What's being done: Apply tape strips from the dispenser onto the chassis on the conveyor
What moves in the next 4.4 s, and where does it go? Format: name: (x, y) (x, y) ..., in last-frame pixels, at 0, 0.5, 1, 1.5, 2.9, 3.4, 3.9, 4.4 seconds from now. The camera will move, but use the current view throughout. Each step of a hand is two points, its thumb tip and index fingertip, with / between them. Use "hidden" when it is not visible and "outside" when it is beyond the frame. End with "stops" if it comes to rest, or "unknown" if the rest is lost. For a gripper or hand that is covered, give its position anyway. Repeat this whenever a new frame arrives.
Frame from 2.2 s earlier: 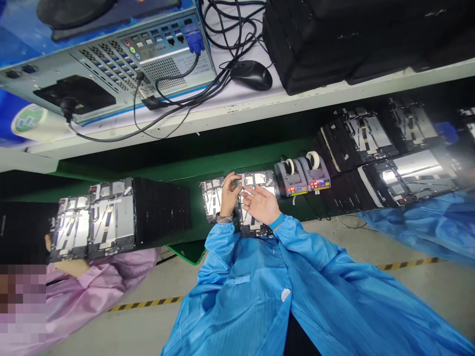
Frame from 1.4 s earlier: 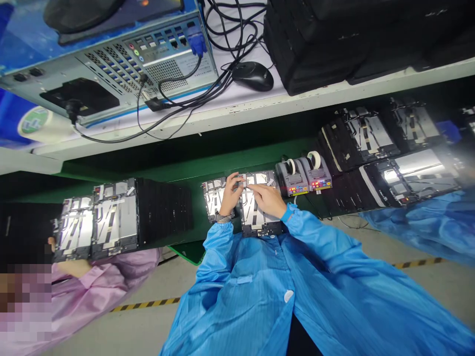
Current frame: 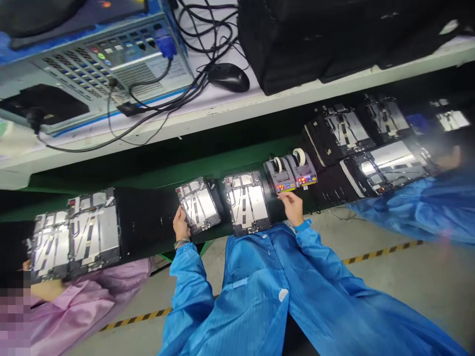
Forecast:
long white tape strip: hidden (285, 195) (252, 191) (233, 191) (232, 191) (240, 191) stops
left hand: (184, 209)/(182, 204) (193, 204)/(191, 200) (193, 204)/(190, 200) (199, 199)/(199, 196) (228, 196)/(227, 188) (229, 195)/(227, 189) (226, 195)/(223, 191) (255, 212)/(252, 196)
right hand: (278, 195)/(276, 196) (284, 194)/(286, 198) (255, 194)/(257, 197) (238, 195)/(237, 197) (239, 194)/(240, 196) (249, 191)/(249, 195) stops

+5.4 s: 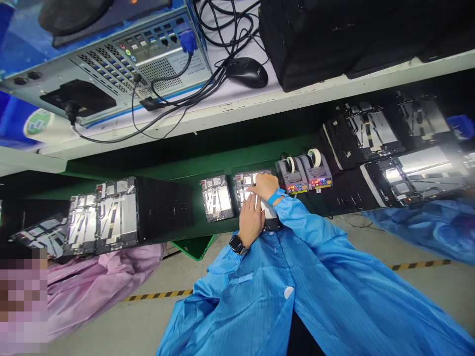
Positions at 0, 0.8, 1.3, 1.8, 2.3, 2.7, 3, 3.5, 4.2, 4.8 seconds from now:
short white tape strip: (318, 191) (321, 191) (325, 191) (332, 192) (268, 156) (271, 153) (271, 156) (263, 161) (257, 163) hidden
left hand: (263, 212)/(263, 196) (250, 204)/(243, 192) (239, 192)/(236, 188) (263, 184)/(260, 173) (265, 181)/(264, 169) stops
right hand: (250, 190)/(260, 184) (321, 189)/(323, 194) (319, 191)/(324, 194) (318, 195)/(328, 195) (268, 178)/(267, 157) (268, 178)/(270, 155) (269, 180)/(271, 158) (270, 178)/(264, 164) (265, 181)/(257, 165) (274, 172)/(282, 152)

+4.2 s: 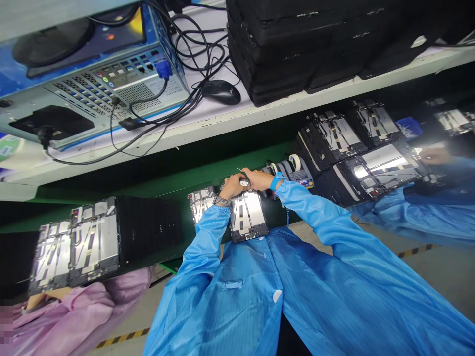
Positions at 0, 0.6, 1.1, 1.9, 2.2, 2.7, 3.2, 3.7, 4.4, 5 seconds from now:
short white tape strip: hidden hidden hidden (214, 181) (221, 179) (217, 180) (218, 181) (221, 182) (227, 198) (227, 197)
left hand: (250, 188)/(246, 178) (252, 188)/(247, 179) (225, 185)/(222, 176) (227, 195)/(225, 190) stops
right hand: (251, 188)/(242, 174) (258, 179)/(264, 159) (240, 197)/(237, 181) (231, 190)/(219, 183) (232, 191)/(224, 179) (232, 190)/(222, 182) (232, 191)/(222, 184) (234, 192)/(225, 183) (237, 201)/(228, 196) (237, 197)/(228, 196)

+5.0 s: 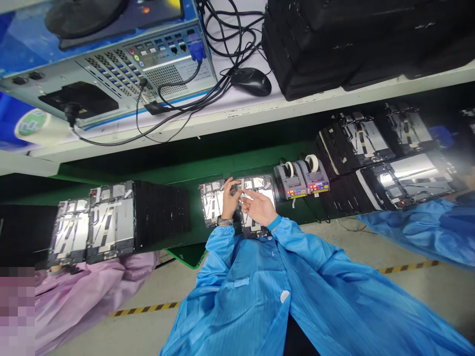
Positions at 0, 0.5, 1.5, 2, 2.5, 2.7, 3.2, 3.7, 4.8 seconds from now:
tablet chassis with silver battery: (258, 207) (258, 207) (259, 206) (208, 205) (212, 202) (213, 203) (216, 201) stops
long white tape strip: (294, 203) (294, 203) hidden hidden (297, 201) (295, 201) (253, 195) (243, 194) (245, 194)
left hand: (241, 189)/(240, 184) (241, 189)/(242, 186) (241, 202)/(236, 194) (197, 212)/(192, 206) (201, 208)/(196, 204) (200, 208)/(197, 204) (204, 202)/(202, 199) (240, 194)/(238, 190) (240, 193)/(239, 191)
right hand: (252, 192)/(244, 190) (253, 194)/(243, 196) (278, 212)/(277, 201) (285, 206)/(280, 204) (296, 200)/(296, 204) (295, 202)/(295, 205) (255, 198)/(257, 201) (250, 196)/(251, 199) (250, 195)/(250, 198)

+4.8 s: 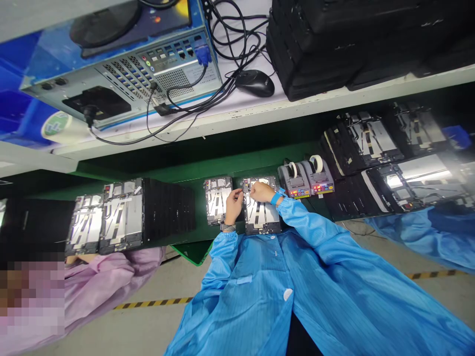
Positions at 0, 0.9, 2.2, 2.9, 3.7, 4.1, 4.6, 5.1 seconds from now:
short white tape strip: (321, 196) (321, 196) (321, 196) (321, 196) (326, 197) (334, 201) (283, 162) (277, 160)
short white tape strip: hidden hidden hidden hidden (318, 197) (321, 200) (279, 170) (278, 167)
left hand: (243, 192)/(242, 190) (246, 195)/(245, 190) (267, 216)/(267, 201) (264, 209)/(262, 197) (263, 207)/(262, 198) (268, 195)/(264, 184) (268, 186)/(262, 174) (269, 185)/(262, 177)
right hand: (253, 195)/(253, 198) (252, 195)/(255, 194) (265, 192)/(270, 195) (317, 201)/(317, 207) (320, 195)/(325, 199) (323, 200)/(331, 202) (276, 183)/(285, 165) (276, 180)/(275, 163)

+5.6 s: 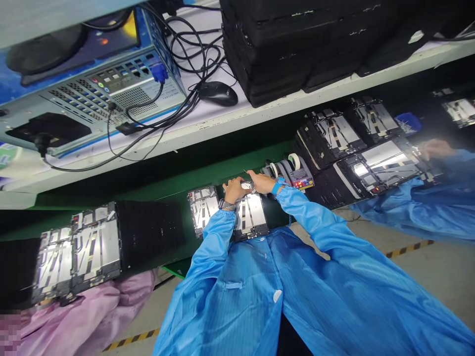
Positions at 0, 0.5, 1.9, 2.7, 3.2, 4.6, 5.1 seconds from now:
tablet chassis with silver battery: (249, 210) (249, 210) (249, 210) (249, 210) (249, 210) (245, 211) (202, 209)
short white tape strip: (256, 168) (254, 165) (222, 181) (231, 200) (231, 199) hidden hidden
left hand: (252, 188)/(244, 182) (253, 188)/(244, 182) (231, 196)/(226, 192) (229, 197)/(223, 187) (230, 196)/(231, 192) (231, 217)/(230, 210) (189, 217)/(186, 212)
right hand: (257, 189)/(247, 173) (252, 191)/(254, 165) (237, 193)/(224, 181) (237, 198)/(232, 196) (238, 194)/(232, 197) (259, 219)/(258, 208) (300, 195)/(300, 197)

